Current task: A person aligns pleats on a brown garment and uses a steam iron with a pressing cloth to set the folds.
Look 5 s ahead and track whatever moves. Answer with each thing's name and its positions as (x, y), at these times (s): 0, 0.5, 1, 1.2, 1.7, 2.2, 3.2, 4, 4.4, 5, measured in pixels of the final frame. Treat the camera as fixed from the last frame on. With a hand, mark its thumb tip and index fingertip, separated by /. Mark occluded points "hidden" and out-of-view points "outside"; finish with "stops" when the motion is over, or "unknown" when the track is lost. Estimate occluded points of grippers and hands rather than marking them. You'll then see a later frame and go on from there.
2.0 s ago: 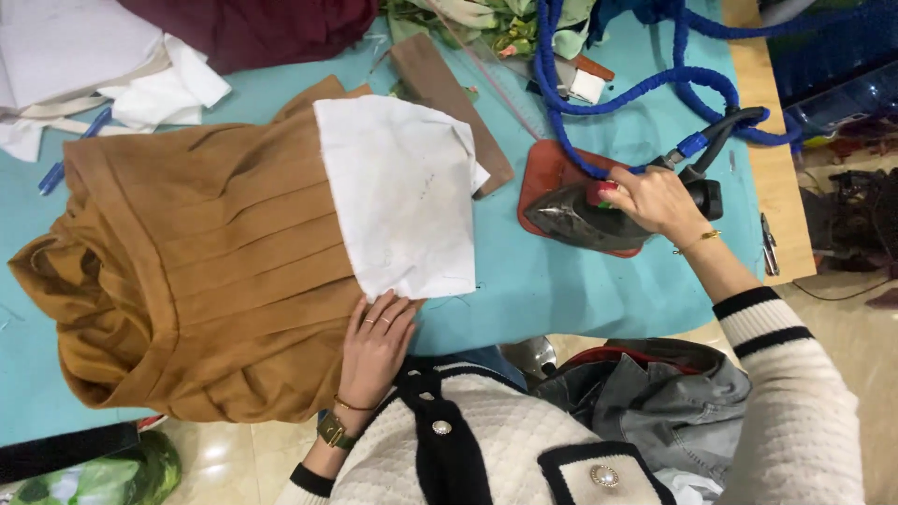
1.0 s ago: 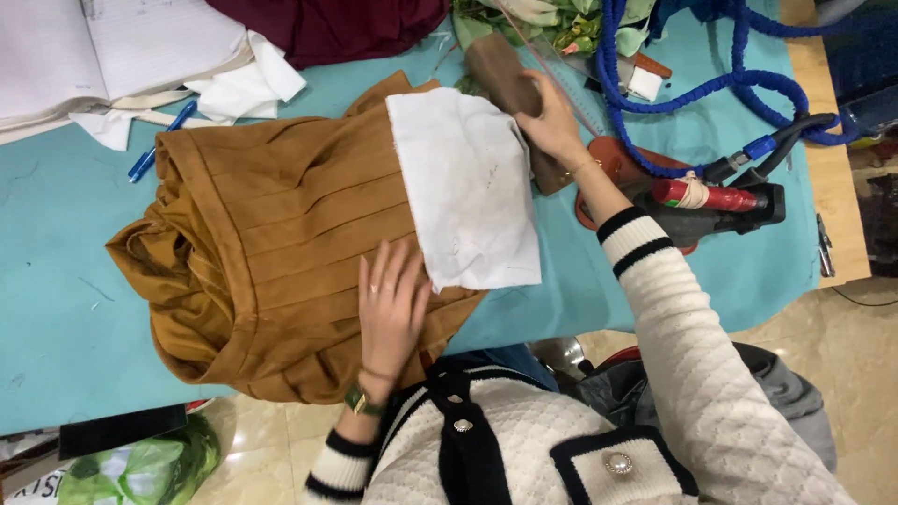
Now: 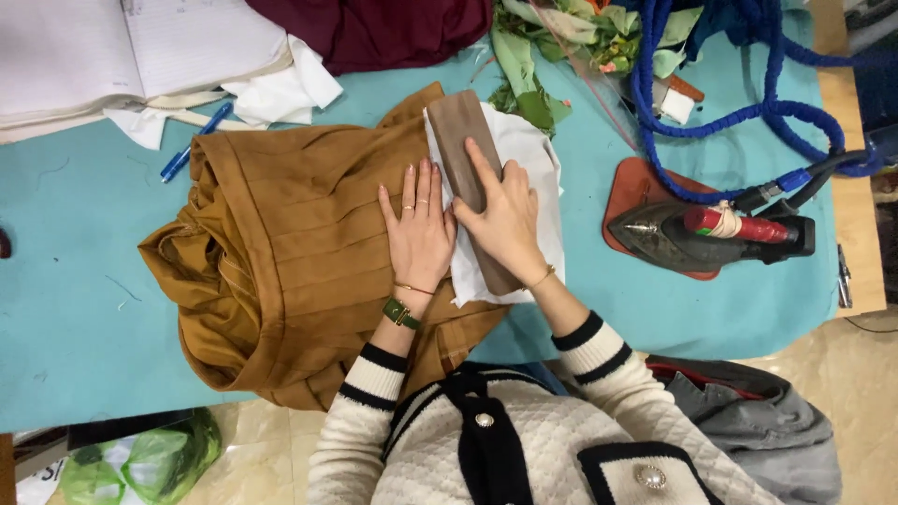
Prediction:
wooden clapper block: (480, 192) (505, 186) (582, 159) (582, 143) (572, 143) stops
white pressing cloth: (519, 189) (519, 189) (519, 189) (519, 189) (500, 209) (502, 209) (642, 34) stops
brown pleated skirt: (309, 260) (309, 260) (309, 260) (309, 260) (309, 260) (309, 260) (309, 260) (350, 258) (349, 261) (364, 220)
left hand: (453, 210)/(438, 170) (453, 210)/(439, 169) (452, 210)/(440, 171) (452, 209)/(440, 170) (469, 212)/(440, 171) (476, 211)/(441, 169) (439, 227)/(406, 187) (265, 282)/(249, 292) (262, 263)/(252, 271) (180, 162)/(186, 179)
right hand: (457, 207)/(469, 145) (471, 201)/(489, 140) (558, 137)/(569, 97) (544, 139)/(559, 89) (520, 147)/(524, 144) (531, 156)/(533, 142) (495, 183)/(495, 143) (495, 171)/(505, 157) (500, 175)/(498, 177) (536, 57)/(531, 53)

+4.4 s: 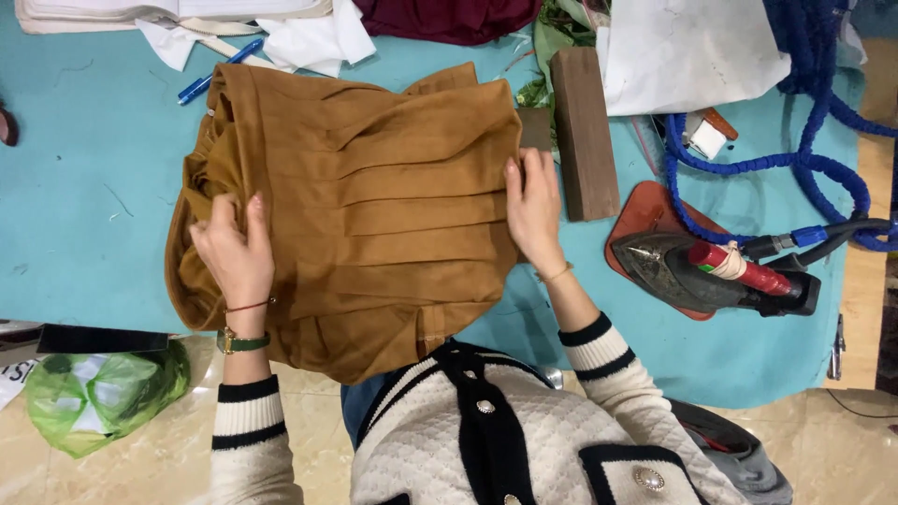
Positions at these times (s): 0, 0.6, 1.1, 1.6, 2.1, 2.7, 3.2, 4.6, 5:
brown pleated skirt: (344, 217) (363, 174) (344, 197) (352, 189) (337, 195) (334, 191) (328, 187) (340, 196) (343, 196)
left hand: (257, 200)/(245, 206) (190, 73)/(195, 94) (251, 135)/(225, 160) (213, 77)/(207, 113) (228, 119)/(190, 105) (376, 156)/(378, 154) (462, 297)/(471, 264) (425, 245)/(405, 214) (394, 149)/(390, 120)
right hand: (513, 163)/(511, 165) (573, 42)/(569, 38) (487, 235)/(510, 216) (553, 133)/(568, 130) (497, 157)/(505, 126) (489, 152)/(488, 134) (471, 163)/(463, 155) (507, 150)/(509, 128) (484, 145)/(487, 121)

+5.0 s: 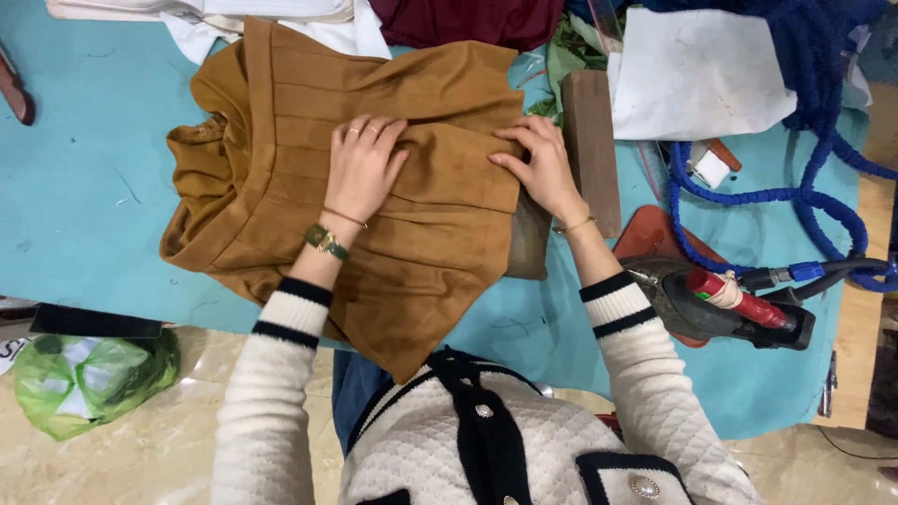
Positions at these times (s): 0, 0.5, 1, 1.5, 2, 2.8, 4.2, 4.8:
left hand: (403, 155)/(402, 126) (368, 143)/(373, 138) (395, 138)/(395, 123) (396, 157)/(402, 122) (436, 197)/(435, 151) (380, 198)/(379, 195) (469, 310)/(472, 279) (516, 292)/(508, 289)
right hand: (493, 156)/(497, 134) (510, 169)/(514, 147) (510, 155)/(509, 133) (537, 162)/(519, 146) (517, 178)/(516, 166) (494, 232)/(504, 200) (494, 210)/(495, 193) (501, 201)/(500, 202)

